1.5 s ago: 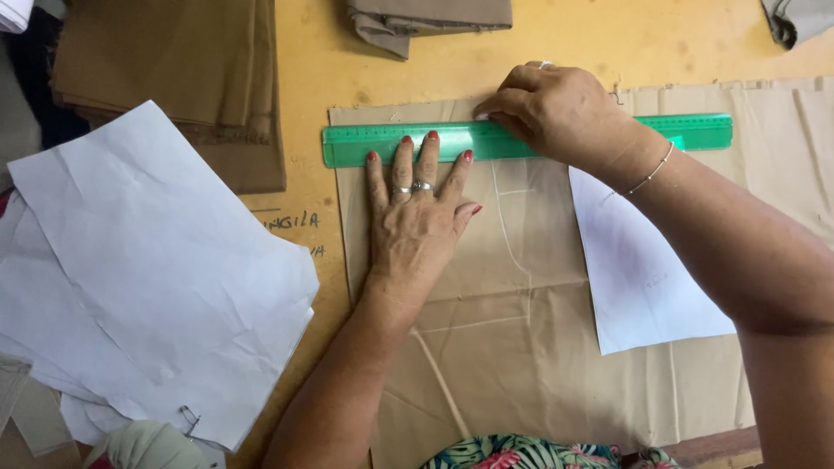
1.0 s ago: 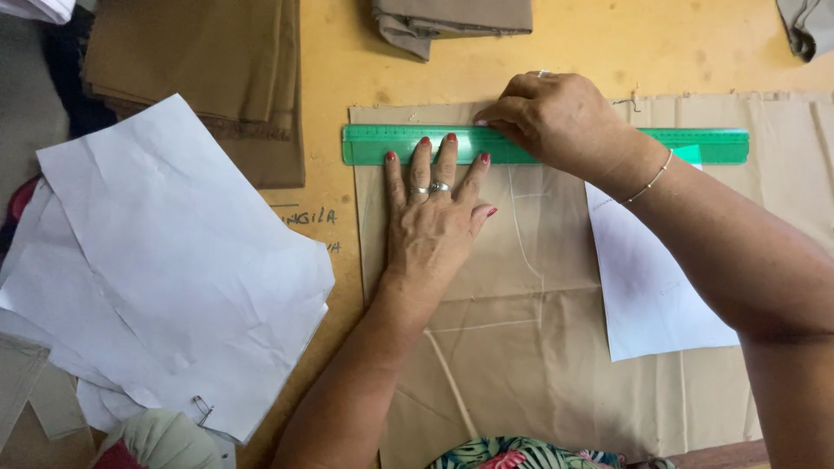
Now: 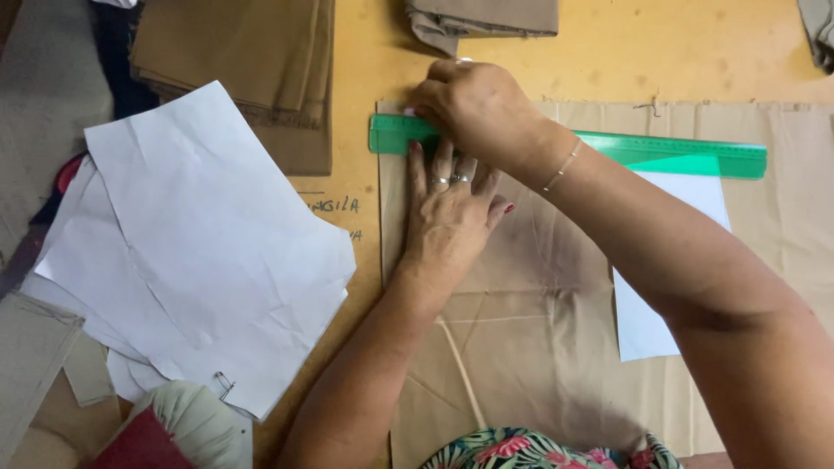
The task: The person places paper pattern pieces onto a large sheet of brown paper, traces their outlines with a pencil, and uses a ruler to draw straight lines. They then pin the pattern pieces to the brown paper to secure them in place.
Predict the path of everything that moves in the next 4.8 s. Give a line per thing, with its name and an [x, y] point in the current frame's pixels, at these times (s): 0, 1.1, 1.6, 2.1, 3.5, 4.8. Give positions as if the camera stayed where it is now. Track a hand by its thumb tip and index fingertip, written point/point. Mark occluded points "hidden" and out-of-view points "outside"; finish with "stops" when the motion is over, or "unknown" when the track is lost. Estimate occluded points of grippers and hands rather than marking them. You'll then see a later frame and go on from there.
green plastic ruler: [567, 147] [561, 110] [811, 275] [804, 338] [787, 287] [787, 287]
small white paper pattern piece: [671, 254] [671, 254] [671, 254] [671, 254] [622, 408] [626, 206]
pink tailor's chalk: [410, 112] hidden outside outside outside [727, 276]
left hand: [506, 201]/[496, 160] [516, 226]/[522, 211] [458, 296]/[456, 250] [529, 359]/[511, 293] [616, 412]/[608, 365] [606, 310]/[598, 258]
right hand: [418, 104]/[416, 100] [665, 143]/[678, 113] outside outside outside [701, 284]/[717, 268]

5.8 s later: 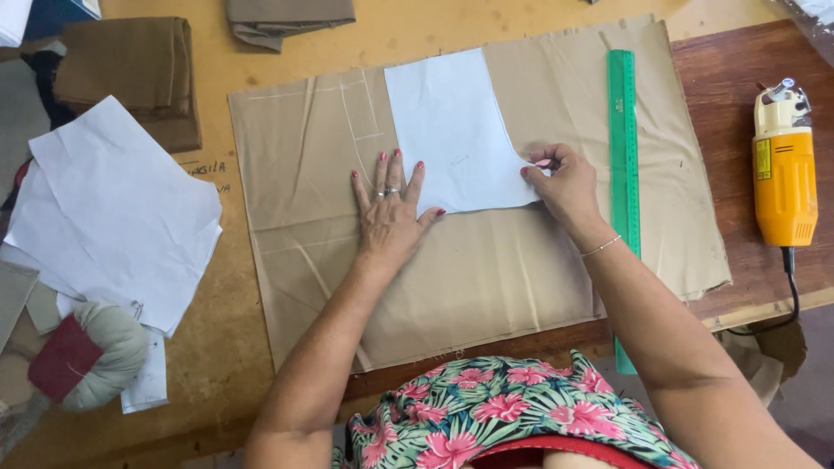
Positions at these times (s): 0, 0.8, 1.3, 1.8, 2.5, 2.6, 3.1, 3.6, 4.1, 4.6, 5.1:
small white paper pattern piece: [452, 137] [466, 148] [456, 135] [447, 129] [452, 125] [448, 124] [454, 129] [454, 128] [448, 119] [451, 129] [448, 131]
pink tailor's chalk: [542, 163] [548, 170] [546, 166] [544, 164] [547, 161] [546, 161] [473, 165] [556, 181] [498, 165] [526, 187] [457, 147]
left hand: [442, 208]/[420, 166] [465, 80]/[446, 27] [459, 161]/[452, 109] [480, 215]/[481, 167] [471, 188]/[480, 165] [459, 183]/[478, 164] [469, 198]/[482, 161] [466, 200]/[479, 161] [480, 200]/[478, 166] [503, 161]/[478, 132] [503, 166]/[478, 122]
right hand: [527, 171]/[533, 159] [534, 178]/[540, 168] [531, 172]/[540, 163] [530, 169]/[537, 158] [530, 168]/[539, 157] [530, 169]/[538, 158] [467, 203]/[480, 165] [512, 217]/[545, 169] [466, 195]/[482, 154] [507, 208]/[513, 185] [466, 152]/[460, 138]

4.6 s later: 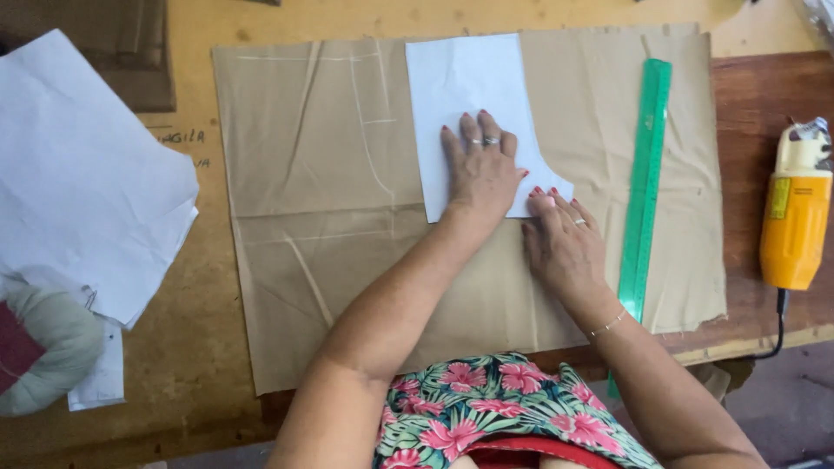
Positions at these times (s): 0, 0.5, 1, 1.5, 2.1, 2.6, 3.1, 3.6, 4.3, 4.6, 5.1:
pink tailor's chalk: [547, 202] [485, 153] hidden hidden hidden [405, 111] hidden hidden [400, 79] [400, 44] [512, 55]
left hand: [525, 169]/[502, 132] [524, 175]/[504, 121] [562, 124]/[552, 75] [518, 181]/[497, 128] [528, 192]/[501, 147] [528, 190]/[496, 125] [527, 189]/[497, 125] [527, 189]/[497, 124] [528, 190]/[498, 124] [528, 191]/[498, 124] [525, 183]/[500, 125]
right hand: [523, 222]/[533, 199] [494, 160]/[490, 144] [427, 167]/[420, 142] [429, 161]/[411, 151] [421, 135]/[406, 148] [415, 96]/[399, 107] [414, 95]/[402, 108] [410, 71]/[397, 79] [409, 67]/[395, 74] [403, 37]/[400, 37] [507, 55]/[514, 49]

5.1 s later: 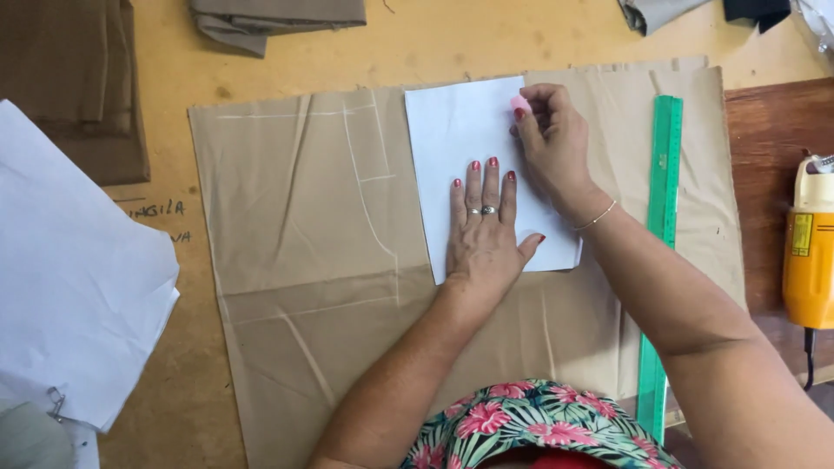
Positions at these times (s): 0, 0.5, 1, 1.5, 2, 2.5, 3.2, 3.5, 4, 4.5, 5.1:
pink tailor's chalk: [520, 104] [491, 97] [408, 89] [450, 88] [495, 140] [545, 196] [594, 257] [590, 226] [568, 216] [543, 166] [523, 77]
left hand: [540, 235]/[509, 175] [526, 218]/[482, 115] [530, 220]/[493, 128] [527, 221]/[496, 124] [530, 222]/[497, 121] [531, 222]/[500, 125] [573, 246]/[524, 160] [580, 248]/[525, 159] [582, 244]/[525, 160] [575, 243]/[528, 160] [580, 249]/[527, 163]
right hand: [516, 104]/[522, 97] [489, 98]/[493, 96] [416, 83]/[411, 86] [462, 87]/[452, 85] [501, 80]/[495, 83] [549, 195]/[555, 189] [595, 262]/[594, 251] [591, 229]/[593, 222] [571, 221]/[575, 222] [546, 165]/[551, 171] [526, 75]/[529, 82]

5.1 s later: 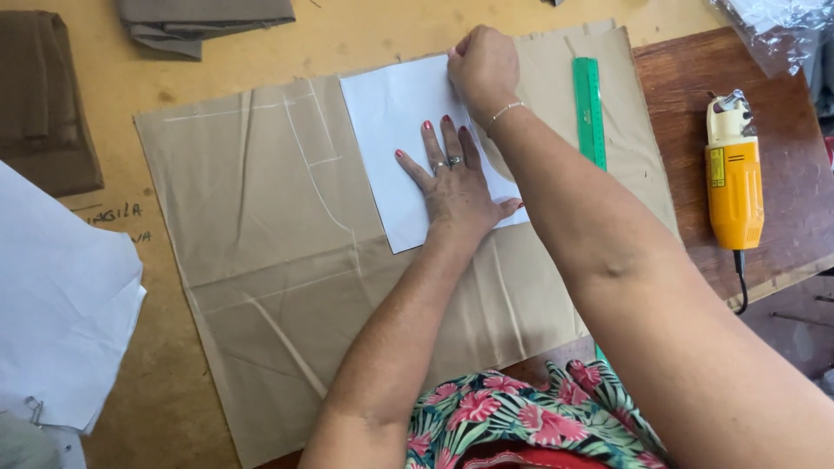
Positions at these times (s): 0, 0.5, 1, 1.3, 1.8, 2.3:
pink tailor's chalk: [451, 53] [521, 198] hidden hidden hidden hidden
left hand: [519, 201]/[460, 128] [522, 193]/[460, 127] [415, 221]/[486, 170] [414, 220]/[486, 170] [422, 226]/[486, 170] [410, 209]/[486, 171]
right hand: [454, 50]/[457, 57] [525, 201]/[526, 191] [475, 237]/[473, 234] [423, 251]/[411, 252] [444, 237]/[426, 236] [502, 229]/[488, 228]

